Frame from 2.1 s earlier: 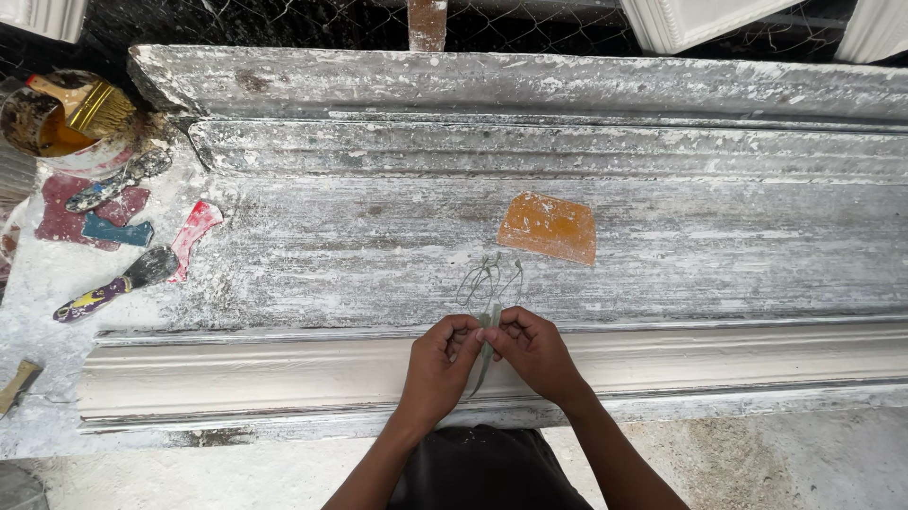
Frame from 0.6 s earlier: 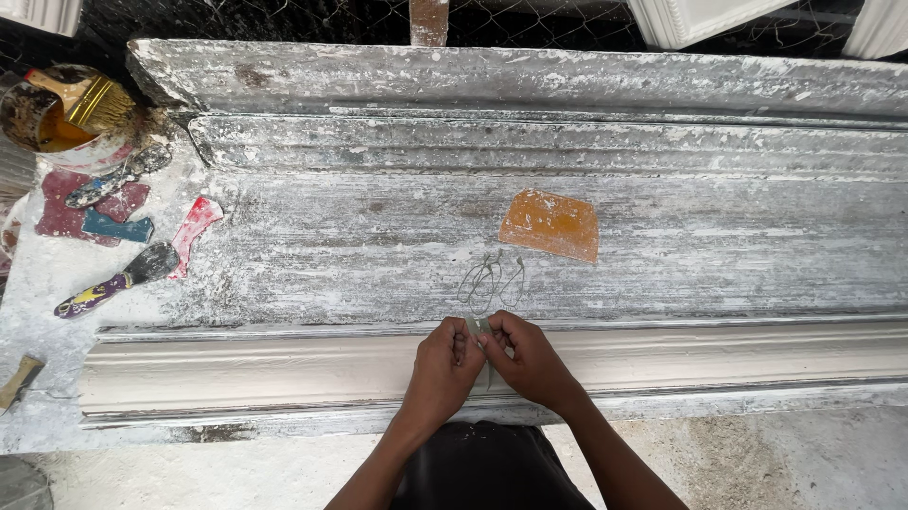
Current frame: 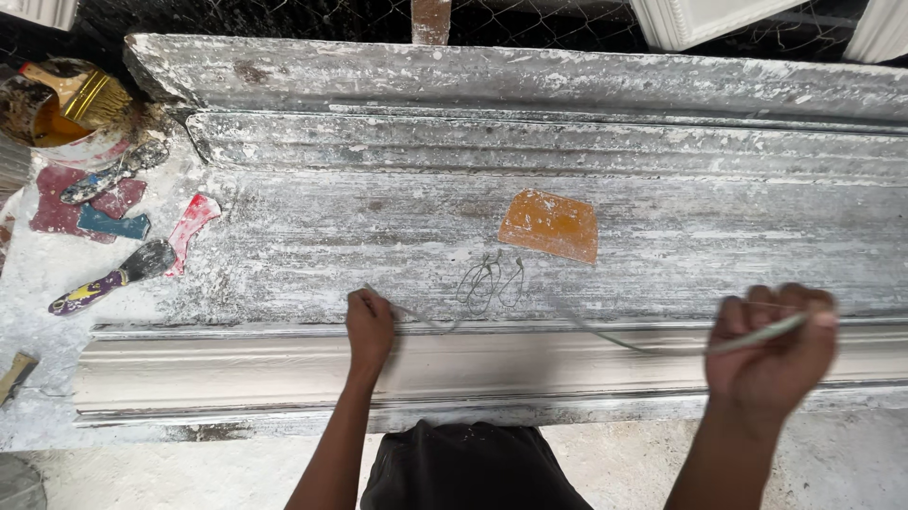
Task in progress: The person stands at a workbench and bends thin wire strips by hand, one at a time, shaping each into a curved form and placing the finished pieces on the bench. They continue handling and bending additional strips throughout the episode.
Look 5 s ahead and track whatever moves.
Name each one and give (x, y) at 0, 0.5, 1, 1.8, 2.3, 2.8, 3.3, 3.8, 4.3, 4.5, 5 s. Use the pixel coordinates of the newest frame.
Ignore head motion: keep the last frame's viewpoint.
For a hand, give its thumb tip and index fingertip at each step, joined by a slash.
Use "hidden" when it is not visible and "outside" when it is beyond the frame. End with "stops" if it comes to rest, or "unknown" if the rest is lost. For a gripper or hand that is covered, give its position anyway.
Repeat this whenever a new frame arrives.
wide pale green strip: (681, 351) (571, 336) (509, 337) (505, 326) (507, 327) (528, 336) (536, 327) (544, 327) (531, 345) (532, 345) (524, 334)
thin green strand: (423, 319) (417, 314) (407, 291) stops
left hand: (379, 283)/(376, 289) (384, 234)/(385, 239) (500, 321)/(503, 304) (498, 334)/(496, 315) (506, 340)/(492, 318) (525, 349)/(508, 328) (529, 343)/(515, 325) (539, 340)/(524, 316) (527, 330)/(515, 309) (526, 326)/(522, 312) (523, 326)/(509, 320)
right hand: (818, 312)/(795, 330) (628, 290)/(615, 299) (525, 316)/(517, 321) (515, 327)/(513, 308) (511, 333)/(509, 312) (524, 344)/(525, 336) (536, 338)/(530, 327) (537, 337)/(540, 331) (531, 328)/(525, 328) (529, 324)/(524, 326) (520, 326)/(517, 325)

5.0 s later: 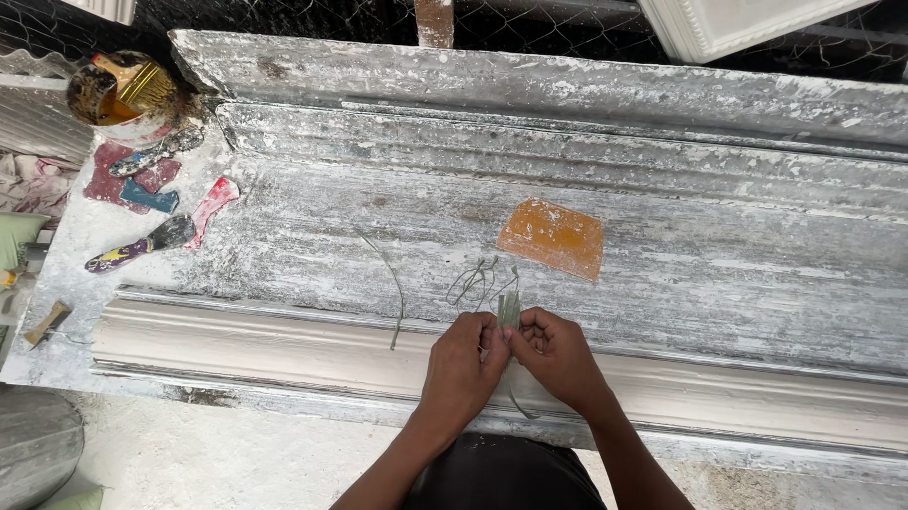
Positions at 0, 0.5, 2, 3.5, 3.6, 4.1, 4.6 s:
wide pale green strip: (508, 343) (526, 344) (515, 352) (559, 324) (546, 321) (514, 331) (519, 320)
left hand: (505, 333)/(492, 326) (481, 318)/(477, 316) (509, 326)/(508, 318) (394, 253)/(361, 231) (495, 322)/(479, 281) (498, 324)/(512, 334) (518, 331)/(525, 345)
right hand: (507, 334)/(506, 333) (539, 339)/(535, 341) (523, 328)/(519, 326) (589, 294)/(583, 297) (573, 292)/(567, 295) (538, 312)/(528, 321) (537, 309)/(511, 317)

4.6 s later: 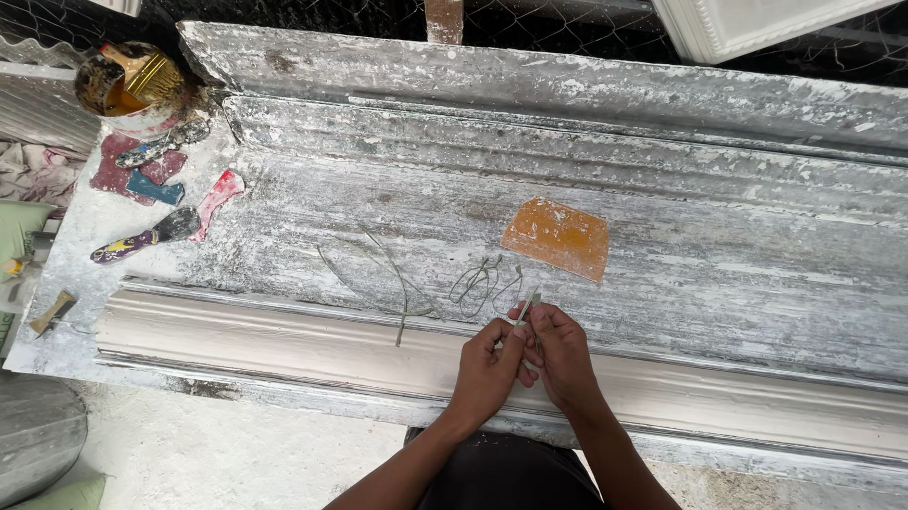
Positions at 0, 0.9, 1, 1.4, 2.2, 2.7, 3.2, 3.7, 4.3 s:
wide pale green strip: (522, 320) (526, 331) (520, 331) (511, 351) (534, 323) (526, 319) (521, 333) (515, 349) (517, 342)
left hand: (521, 331)/(528, 346) (528, 341)/(528, 340) (521, 339)/(514, 315) (497, 366)/(508, 357) (512, 338)/(510, 339) (518, 366)/(521, 348) (522, 401)/(523, 410) (505, 326)/(506, 336) (511, 327)/(515, 329)
right hand: (541, 309)/(514, 317) (538, 309)/(523, 313) (533, 312)/(520, 313) (513, 358)/(503, 359) (526, 330)/(508, 327) (519, 340)/(510, 351) (526, 405)/(521, 409) (513, 339)/(517, 335) (522, 339)/(535, 334)

